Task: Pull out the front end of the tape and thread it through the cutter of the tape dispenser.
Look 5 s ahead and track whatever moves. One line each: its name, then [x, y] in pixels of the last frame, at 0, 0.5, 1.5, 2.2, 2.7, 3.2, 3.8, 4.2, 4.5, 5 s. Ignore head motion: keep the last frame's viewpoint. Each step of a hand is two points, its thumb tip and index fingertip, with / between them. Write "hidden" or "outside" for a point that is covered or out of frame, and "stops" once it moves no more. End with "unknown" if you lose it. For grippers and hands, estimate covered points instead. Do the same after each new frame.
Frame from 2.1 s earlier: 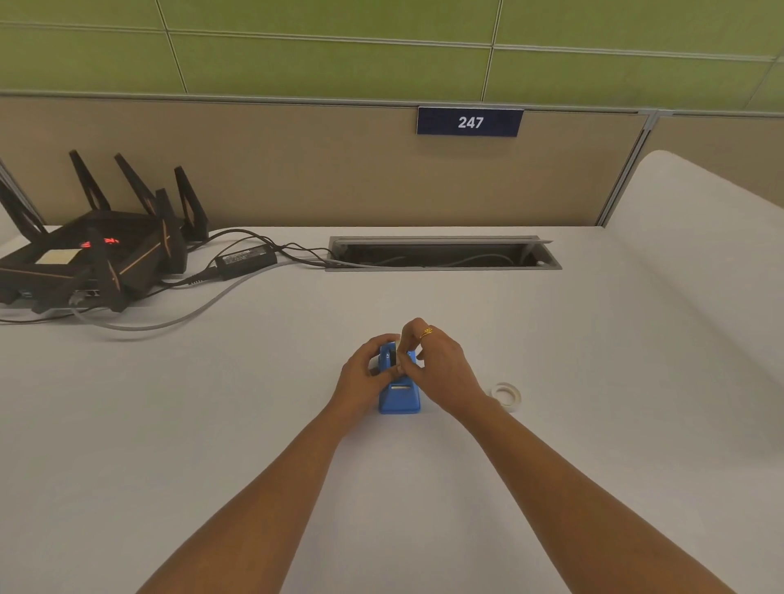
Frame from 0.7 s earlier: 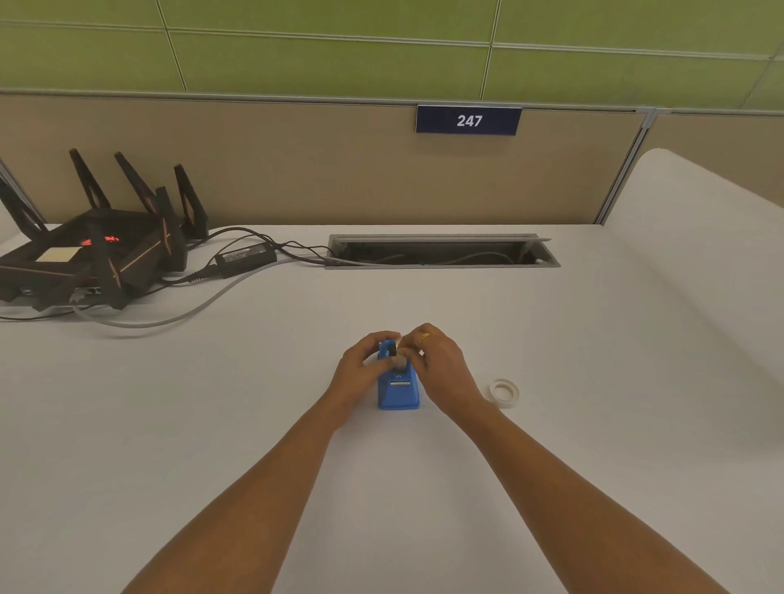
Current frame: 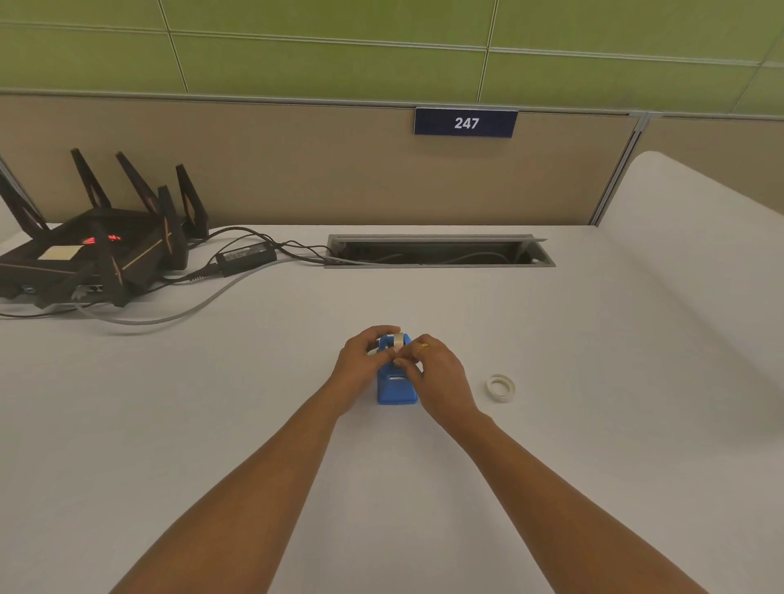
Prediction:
left hand: [398, 344]/[400, 329] [402, 348]/[399, 328] [402, 358]/[399, 330] [400, 356]/[395, 330] [400, 357]/[396, 329] [402, 359]/[397, 330] [402, 357]/[398, 329] [378, 346]/[375, 330] [381, 356]/[385, 350] [406, 359]/[390, 349]
right hand: [401, 353]/[398, 354] [399, 363]/[398, 360] [398, 375]/[401, 369] [403, 399]/[408, 394] [405, 409]/[407, 401] [399, 375]/[411, 357] [400, 371]/[398, 370] [417, 362]/[408, 356] [418, 362]/[406, 358] [408, 363]/[401, 362]

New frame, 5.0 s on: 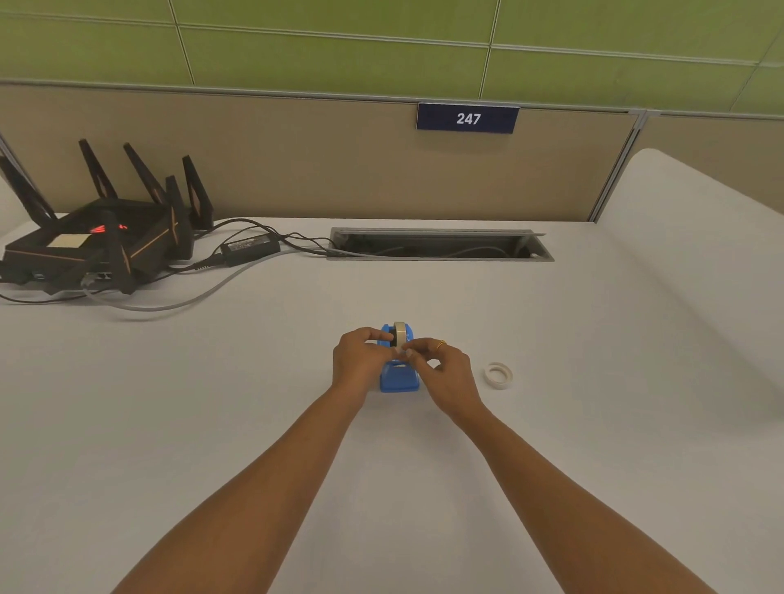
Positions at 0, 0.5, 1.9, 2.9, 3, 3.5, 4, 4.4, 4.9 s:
left hand: [406, 346]/[392, 336] [385, 348]/[389, 339] [399, 354]/[394, 352] [395, 364]/[401, 357] [397, 366]/[403, 358] [399, 368]/[402, 360] [402, 368]/[385, 343] [394, 373]/[385, 345] [376, 359]/[378, 341]
right hand: [409, 349]/[402, 348] [406, 351]/[402, 347] [399, 366]/[404, 361] [402, 372]/[404, 368] [403, 374]/[403, 368] [420, 371]/[419, 369] [399, 362]/[406, 346] [406, 368]/[411, 346] [405, 366]/[413, 340]

